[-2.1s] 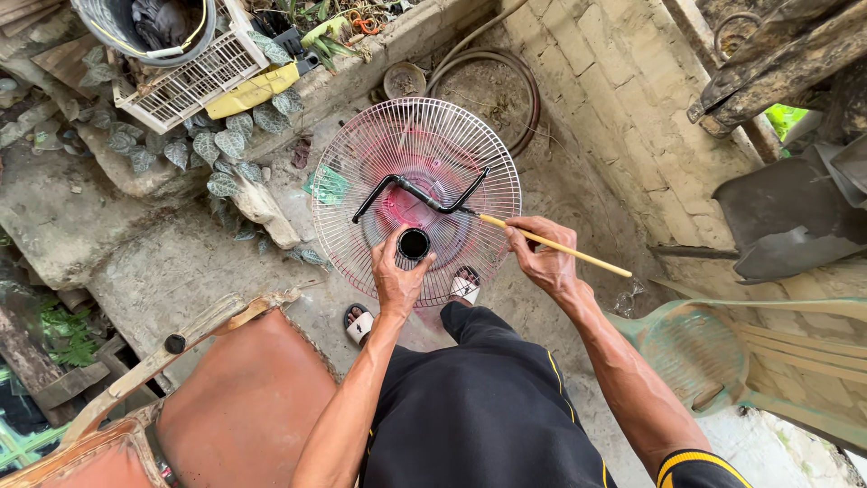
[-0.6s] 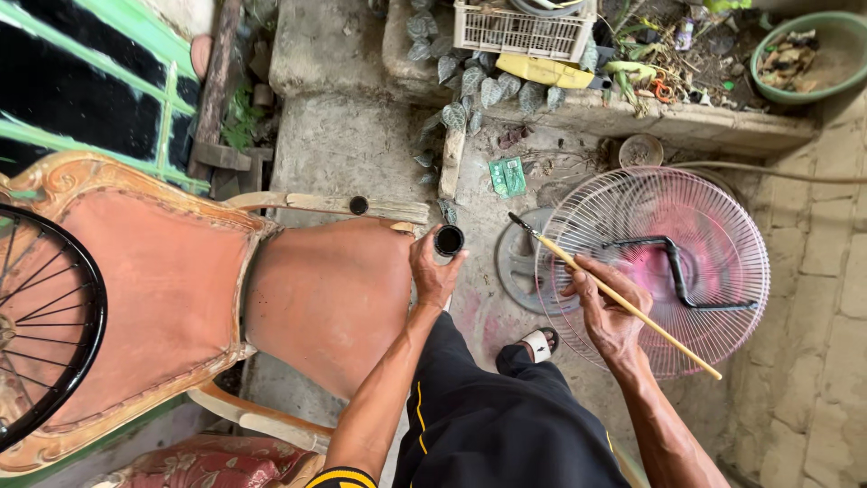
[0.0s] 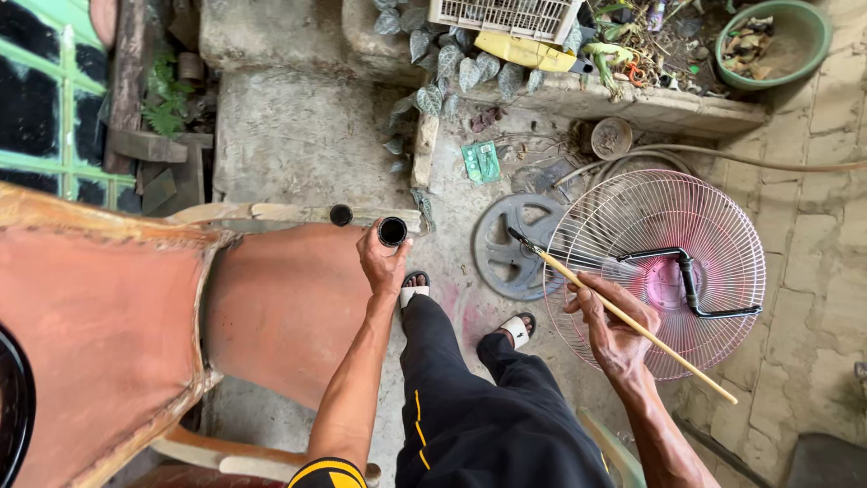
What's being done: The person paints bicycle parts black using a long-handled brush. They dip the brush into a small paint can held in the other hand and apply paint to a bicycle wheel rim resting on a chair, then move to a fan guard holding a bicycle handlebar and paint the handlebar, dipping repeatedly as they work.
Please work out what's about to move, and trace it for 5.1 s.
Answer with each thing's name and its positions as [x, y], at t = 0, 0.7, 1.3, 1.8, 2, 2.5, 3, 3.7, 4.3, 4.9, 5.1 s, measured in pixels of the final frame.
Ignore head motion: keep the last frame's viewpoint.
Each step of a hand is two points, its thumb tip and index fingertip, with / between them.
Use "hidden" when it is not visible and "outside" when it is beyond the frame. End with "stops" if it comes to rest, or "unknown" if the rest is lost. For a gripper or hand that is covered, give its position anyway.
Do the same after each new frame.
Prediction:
long wooden-handled paintbrush: [622, 314] [609, 320] [608, 330] [638, 347] [719, 392] outside outside outside outside outside outside
black bicycle handlebar: [690, 281] [690, 281] [690, 281] [690, 281] [690, 281] [674, 286] [666, 290] [718, 285] [666, 272] [681, 287] [691, 291]
left hand: [415, 232]/[379, 205] [415, 221]/[385, 192] [418, 217]/[381, 188] [431, 248]/[397, 229] [513, 284]/[503, 268] [670, 287]/[695, 283] [664, 278]/[667, 280] [713, 296]/[719, 284] [659, 294]/[655, 277] [678, 305]/[669, 295] [688, 314]/[676, 302]
right hand: [583, 289]/[583, 272] [571, 292]/[571, 278] [573, 300]/[570, 287] [608, 317]/[607, 301] [689, 350]/[688, 333] [842, 478]/[847, 464] [833, 480]/[835, 467] [835, 471]/[836, 458] [821, 472]/[827, 459] [822, 482]/[826, 468] [804, 473]/[810, 459]

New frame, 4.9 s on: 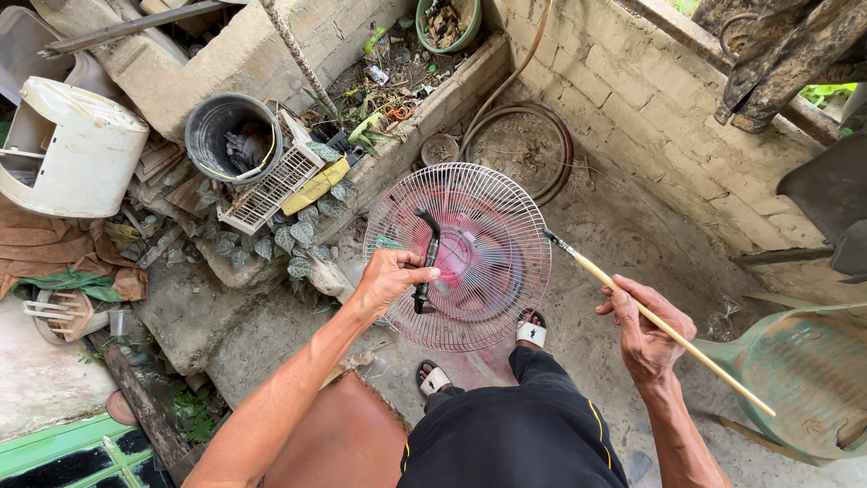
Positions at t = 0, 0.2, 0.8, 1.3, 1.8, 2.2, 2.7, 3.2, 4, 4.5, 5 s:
long wooden-handled paintbrush: [658, 323] [627, 337] [596, 256] [591, 255] [555, 304] [516, 283] [295, 360] [259, 382] [267, 380] [364, 278] [388, 302]
black bicycle handlebar: [429, 259] [433, 257] [447, 262] [449, 264] [442, 268] [359, 297] [213, 442] [228, 469] [239, 453] [273, 388] [320, 319]
left hand: [435, 274]/[431, 270] [441, 274]/[435, 271] [457, 279]/[448, 275] [458, 282]/[449, 278] [452, 282]/[441, 283] [369, 301]/[362, 308] [229, 434]/[228, 447] [237, 461]/[237, 472] [250, 449]/[251, 455] [278, 382]/[275, 390] [331, 320]/[323, 329]
right hand: [620, 293]/[616, 279] [582, 308]/[576, 295] [543, 251]/[534, 243] [536, 252]/[529, 242] [507, 287]/[502, 275] [464, 281]/[462, 272] [271, 383]/[271, 375] [240, 401]/[242, 393] [253, 388]/[251, 386] [334, 283]/[330, 277] [350, 308]/[341, 303]

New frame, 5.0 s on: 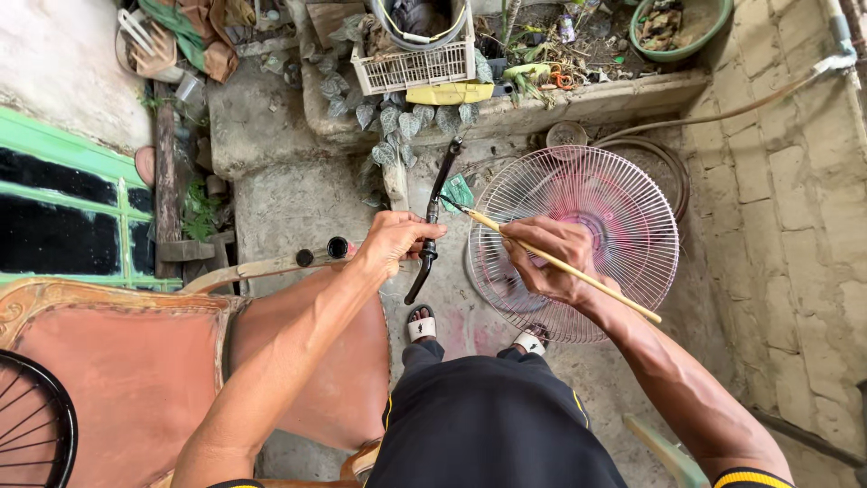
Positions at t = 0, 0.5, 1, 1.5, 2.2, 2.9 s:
long wooden-handled paintbrush: [551, 259] [556, 239] [557, 231] [560, 228] [571, 234] [541, 246]
right hand: [508, 239]/[507, 229] [507, 224]/[505, 213] [508, 206]/[506, 193] [511, 205]/[506, 199] [522, 207]/[520, 197] [499, 233]/[495, 225]

